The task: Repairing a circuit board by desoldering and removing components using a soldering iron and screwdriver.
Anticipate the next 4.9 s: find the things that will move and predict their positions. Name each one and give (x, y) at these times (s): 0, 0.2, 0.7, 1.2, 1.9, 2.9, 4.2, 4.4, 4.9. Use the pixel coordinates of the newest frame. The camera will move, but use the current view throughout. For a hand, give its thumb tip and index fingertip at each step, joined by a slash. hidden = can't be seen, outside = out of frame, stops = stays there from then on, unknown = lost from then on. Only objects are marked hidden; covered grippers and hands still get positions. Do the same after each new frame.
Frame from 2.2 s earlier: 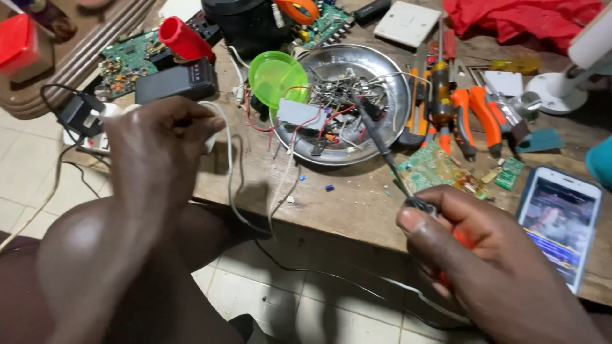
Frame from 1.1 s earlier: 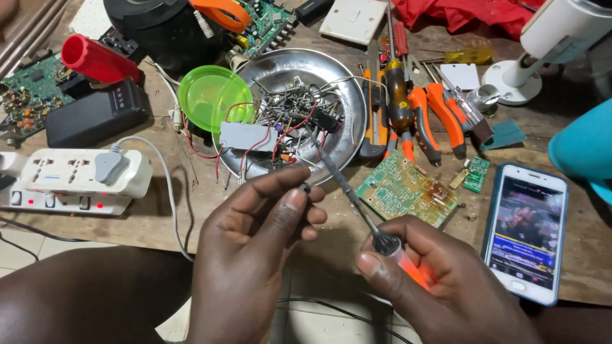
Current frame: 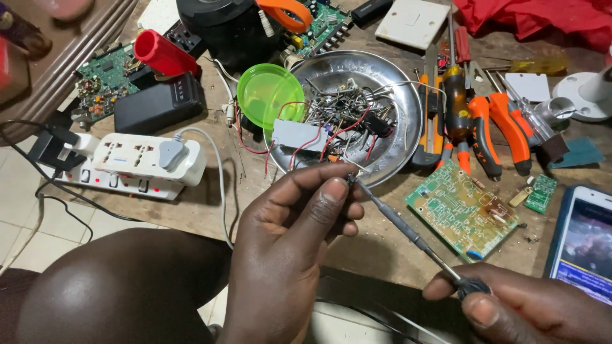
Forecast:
soldering iron with orange handle: (461, 281) (463, 284) (466, 290) (470, 292) (466, 301) (461, 293) (449, 283) (451, 285) (454, 288)
right hand: (476, 294)/(436, 298) (478, 294)/(436, 300) (484, 296)/(436, 303) (494, 296)/(436, 304) (495, 300)/(430, 324) (469, 309)/(435, 315) (447, 312)/(429, 299) (453, 309)/(427, 305) (457, 312)/(429, 310)

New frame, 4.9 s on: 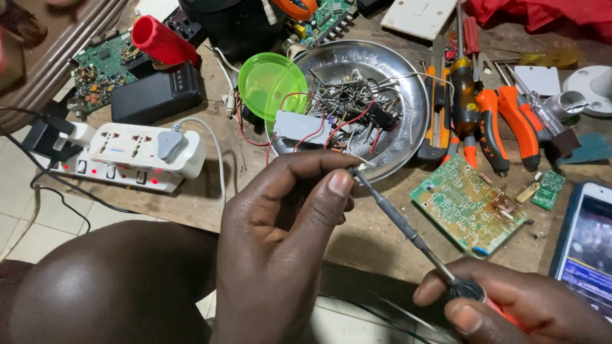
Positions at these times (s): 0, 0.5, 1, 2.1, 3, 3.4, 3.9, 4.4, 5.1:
soldering iron with orange handle: (456, 284) (455, 282) (452, 279) (454, 280) (456, 282) (453, 277) (448, 269) (443, 268) (448, 257)
small black electronic component: (352, 171) (351, 169) (342, 165) (349, 167) (353, 169) (352, 168) (348, 168) (350, 168) (389, 196)
left hand: (343, 186)/(355, 171) (347, 186)/(355, 170) (332, 182)/(346, 163) (338, 185)/(350, 166) (346, 189)/(348, 171) (344, 189)/(347, 170) (342, 186)/(346, 169) (345, 188)/(348, 171) (376, 210)/(380, 193)
right hand: (459, 307)/(430, 306) (461, 306)/(431, 307) (459, 300)/(428, 301) (462, 299)/(424, 302) (463, 298)/(426, 304) (452, 307)/(431, 295) (435, 309)/(434, 288) (443, 295)/(421, 277) (456, 273)/(441, 301)

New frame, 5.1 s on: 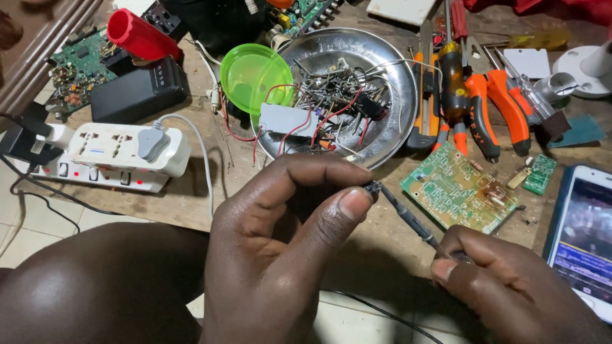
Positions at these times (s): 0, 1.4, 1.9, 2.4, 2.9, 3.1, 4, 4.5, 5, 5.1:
soldering iron with orange handle: (442, 248) (464, 236) (459, 235) (439, 229) (433, 220) (429, 228) (420, 244) stops
small black electronic component: (372, 189) (330, 165) (326, 168) (325, 172) (340, 180) (339, 173) (328, 167) (328, 167) (322, 163) (327, 165)
left hand: (358, 205)/(363, 186) (317, 182)/(330, 158) (312, 184)/(329, 159) (304, 176)/(329, 163) (321, 184)/(334, 177) (332, 193)/(330, 172) (322, 190)/(317, 174) (319, 191)/(319, 173) stops
right hand: (450, 265)/(435, 292) (457, 265)/(427, 229) (447, 271)/(434, 240) (430, 265)/(449, 238) (430, 261)/(438, 226) (426, 268)/(437, 234) (422, 286)/(429, 240) (419, 287)/(427, 242) (415, 282)/(422, 242) (416, 278)/(425, 241)

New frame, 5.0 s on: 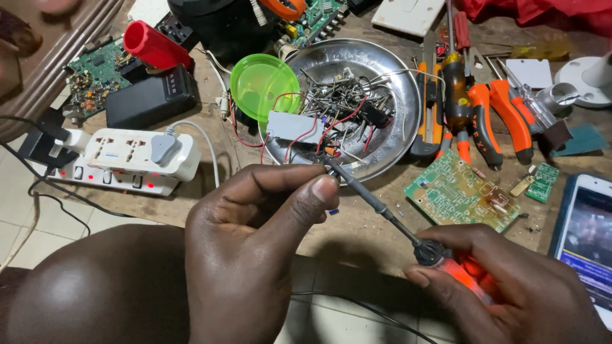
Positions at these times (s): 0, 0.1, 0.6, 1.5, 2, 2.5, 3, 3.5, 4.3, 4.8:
soldering iron with orange handle: (423, 247) (426, 247) (426, 243) (424, 252) (427, 251) (428, 250) (428, 253) (433, 250) stops
small black electronic component: (331, 171) (337, 173) (316, 166) (327, 167) (328, 164) (320, 163) (321, 162) (325, 162) stops
left hand: (324, 194)/(324, 181) (327, 194)/(327, 180) (304, 187)/(300, 171) (319, 192)/(315, 177) (322, 190)/(319, 177) (306, 179)/(316, 166) (303, 179)/(320, 158) (314, 182)/(324, 162) (318, 185)/(325, 167) (319, 187)/(324, 167)
right hand: (421, 289)/(429, 249) (422, 285)/(432, 248) (426, 283)/(434, 248) (424, 293)/(429, 256) (427, 291)/(436, 251) (427, 290)/(437, 250) (425, 290)/(435, 253) (427, 284)/(442, 242) (431, 275)/(444, 236) (430, 284)/(440, 243)

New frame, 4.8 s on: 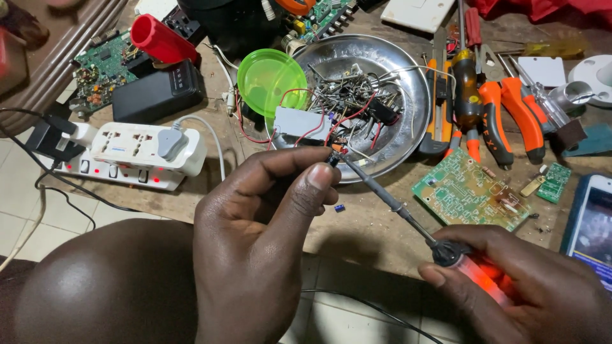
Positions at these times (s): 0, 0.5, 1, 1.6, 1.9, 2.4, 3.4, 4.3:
right hand: (434, 283)/(445, 241) (432, 282)/(446, 241) (434, 288)/(441, 252) (435, 285)/(447, 245) (432, 288)/(445, 247) (434, 284)/(448, 242) (423, 288)/(423, 261) (430, 285)/(435, 253)

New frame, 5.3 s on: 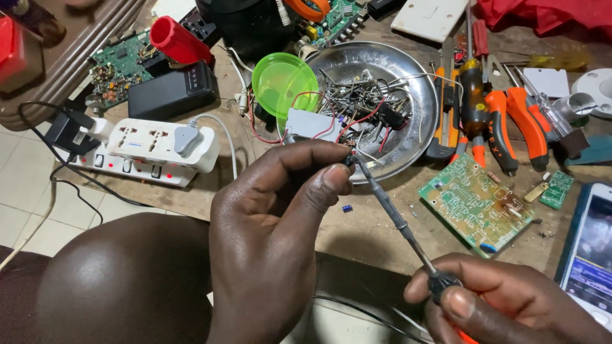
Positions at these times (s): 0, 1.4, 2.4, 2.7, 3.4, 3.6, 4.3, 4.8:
soldering iron with orange handle: (437, 278) (437, 270) (448, 264) (441, 260) (444, 261) stops
left hand: (338, 181)/(347, 156) (348, 186)/(353, 163) (347, 185)/(354, 161) (344, 185)/(351, 159) (346, 186)/(349, 161) (348, 189)/(350, 162) (348, 191)/(352, 170) (348, 193)/(352, 177)
right hand: (453, 292)/(411, 297) (451, 286)/(408, 277) (456, 279)/(423, 272) (445, 285)/(422, 270) (452, 278)/(414, 270) (453, 281)/(414, 271) (451, 281)/(423, 270) (451, 281)/(424, 269)

